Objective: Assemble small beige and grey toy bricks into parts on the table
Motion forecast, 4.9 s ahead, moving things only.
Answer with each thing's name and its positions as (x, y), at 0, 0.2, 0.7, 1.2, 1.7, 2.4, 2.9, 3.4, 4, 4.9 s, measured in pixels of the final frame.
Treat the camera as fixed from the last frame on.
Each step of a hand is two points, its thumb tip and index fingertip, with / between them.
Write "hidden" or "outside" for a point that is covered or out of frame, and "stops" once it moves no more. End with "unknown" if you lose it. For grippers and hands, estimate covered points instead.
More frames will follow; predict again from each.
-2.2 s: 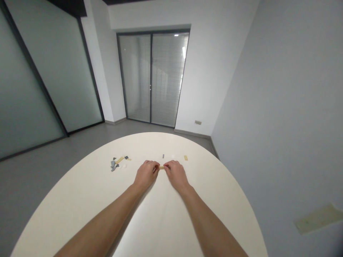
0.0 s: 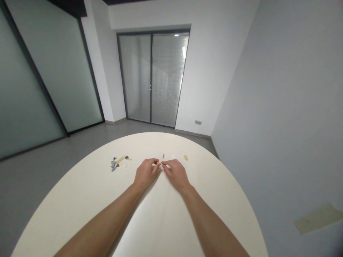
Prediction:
flat beige toy brick: (161, 163) (161, 164) (173, 158) (180, 161) (181, 160) (182, 158) stops
right hand: (163, 166)/(161, 164) (164, 166)/(162, 165) (176, 160)/(176, 160) (182, 161)/(183, 161) (182, 163)/(181, 165) (184, 164)/(182, 162) (178, 164)/(181, 163) (178, 164)/(182, 162) (178, 164)/(182, 162) (165, 170)/(165, 164)

